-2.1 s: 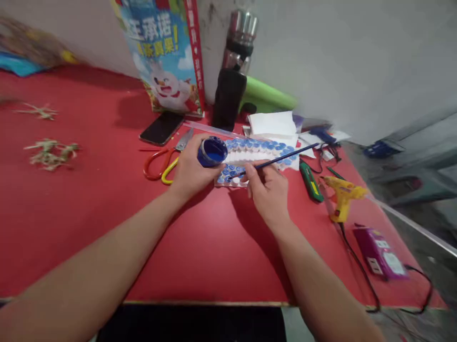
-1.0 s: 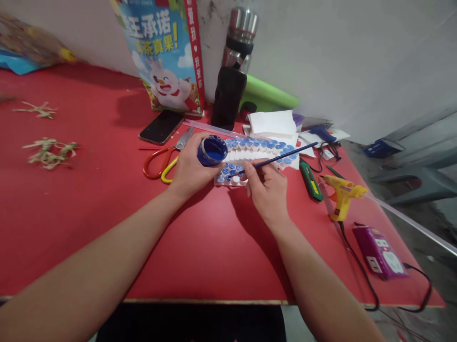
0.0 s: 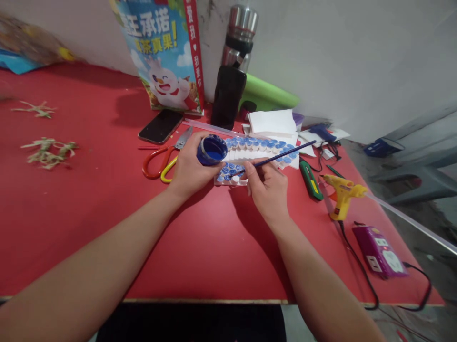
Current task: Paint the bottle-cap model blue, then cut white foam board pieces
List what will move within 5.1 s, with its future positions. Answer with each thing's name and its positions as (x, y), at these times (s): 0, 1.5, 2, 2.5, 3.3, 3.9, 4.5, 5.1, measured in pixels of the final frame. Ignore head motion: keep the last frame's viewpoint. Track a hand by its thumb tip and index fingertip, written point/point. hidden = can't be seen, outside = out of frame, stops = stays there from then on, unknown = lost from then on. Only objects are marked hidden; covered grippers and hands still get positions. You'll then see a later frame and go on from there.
long blue paintbrush: (273, 159) (268, 161) (274, 159) (282, 160) (274, 159) (273, 160) (338, 153) (326, 157)
right hand: (247, 162)/(245, 173) (242, 165)/(242, 172) (246, 164)/(245, 171) (252, 163)/(250, 170) (248, 163)/(246, 174) (247, 164)/(246, 171) (325, 143)/(314, 158) (324, 144)/(317, 158)

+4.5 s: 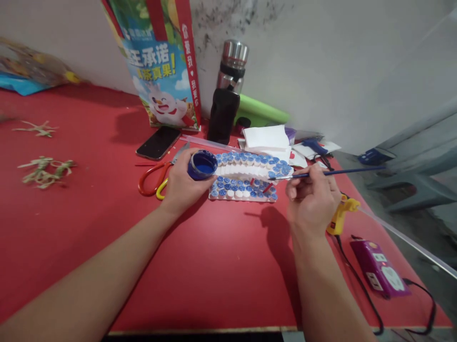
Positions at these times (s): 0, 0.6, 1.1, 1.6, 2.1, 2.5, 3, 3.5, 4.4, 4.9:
small jar of blue paint: (202, 166) (201, 166) (201, 166) (201, 165) (222, 186) (226, 190) (226, 191) (226, 191) (226, 190) (223, 186)
long blue paintbrush: (327, 173) (318, 174) (319, 169) (324, 168) (312, 184) (301, 178) (291, 177) (289, 178) (287, 176) (299, 173)
left hand: (213, 175)/(204, 155) (214, 174)/(203, 155) (212, 175)/(202, 157) (214, 174)/(202, 155) (232, 198)/(232, 173) (226, 202)/(237, 179) (227, 203)/(238, 180) (228, 203)/(237, 179) (227, 201)/(235, 177) (229, 198)/(231, 174)
right hand: (315, 163)/(306, 176) (315, 162)/(310, 175) (295, 163)/(290, 173) (299, 168)/(297, 181) (269, 182)/(261, 183) (257, 184)/(252, 187) (252, 185)/(248, 189) (251, 185)/(247, 188) (253, 181)/(249, 188) (275, 168)/(269, 184)

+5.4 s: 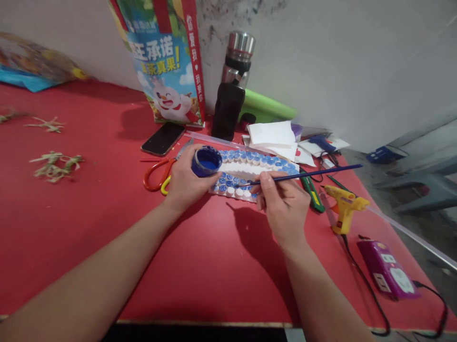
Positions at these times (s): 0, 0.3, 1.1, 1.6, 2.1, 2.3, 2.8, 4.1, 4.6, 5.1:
long blue paintbrush: (298, 176) (280, 178) (271, 177) (276, 176) (278, 175) (278, 174) (278, 174) (278, 174) (275, 175) (278, 173)
right hand: (264, 174)/(258, 182) (251, 177)/(246, 187) (246, 179)/(242, 186) (248, 178)/(244, 187) (250, 177)/(246, 186) (251, 177)/(247, 187) (250, 177)/(246, 190) (250, 176)/(247, 187) (248, 177)/(245, 190) (252, 176)/(248, 187)

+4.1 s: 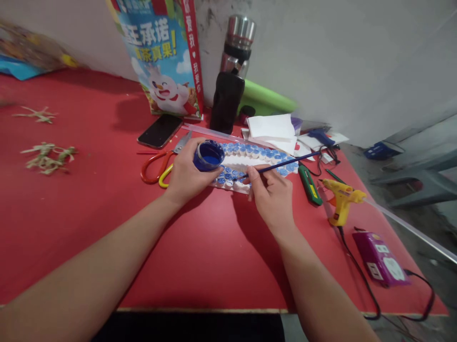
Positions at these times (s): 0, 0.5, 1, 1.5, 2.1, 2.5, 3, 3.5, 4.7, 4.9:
long blue paintbrush: (277, 166) (273, 167) (277, 165) (277, 166) (277, 165) (276, 166) (273, 168) (274, 166) (272, 159) (268, 159)
right hand: (249, 168)/(246, 180) (246, 169)/(243, 182) (250, 168)/(246, 180) (249, 168)/(246, 184) (250, 168)/(247, 180) (248, 168)/(244, 179) (246, 169)/(242, 179) (248, 168)/(245, 179) (241, 166)/(244, 176) (238, 166)/(243, 178)

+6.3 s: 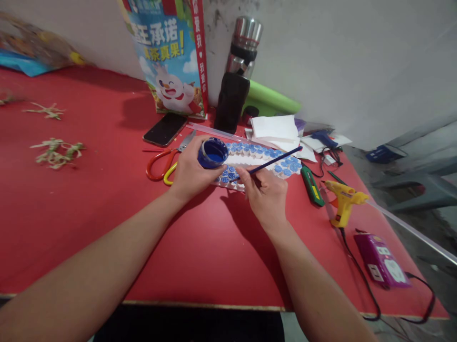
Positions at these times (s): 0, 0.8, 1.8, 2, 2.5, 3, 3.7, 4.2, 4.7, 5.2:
long blue paintbrush: (266, 164) (270, 165) (269, 166) (270, 167) (271, 164) (276, 163) (276, 163) (272, 165) stops
right hand: (238, 168)/(239, 178) (240, 168)/(240, 175) (243, 169)/(242, 178) (243, 170)/(242, 179) (246, 169)/(248, 182) (249, 166)/(252, 183) (249, 167)/(252, 184) (244, 168)/(244, 179) stops

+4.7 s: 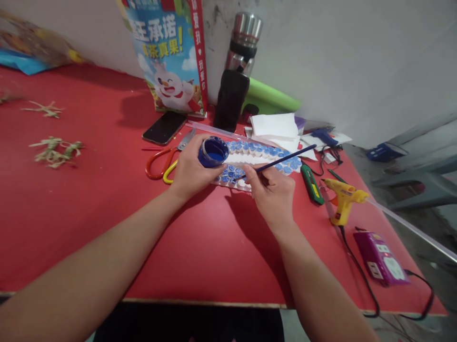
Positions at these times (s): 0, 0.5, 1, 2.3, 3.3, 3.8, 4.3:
small jar of blue paint: (213, 153) (213, 153) (213, 152) (208, 192) (220, 172) (230, 178) (229, 181)
long blue paintbrush: (275, 162) (272, 164) (270, 163) (313, 181) (315, 162) (328, 161) (308, 168)
left hand: (225, 165)/(215, 143) (226, 165)/(216, 142) (224, 163)/(214, 141) (220, 205)/(211, 174) (230, 189)/(223, 162) (237, 191)/(237, 167) (229, 194)/(236, 168)
right hand: (244, 166)/(244, 176) (242, 167)/(243, 177) (242, 167)/(242, 175) (290, 160)/(286, 155) (298, 151)/(278, 169) (284, 159)/(282, 170) (256, 174)/(258, 178)

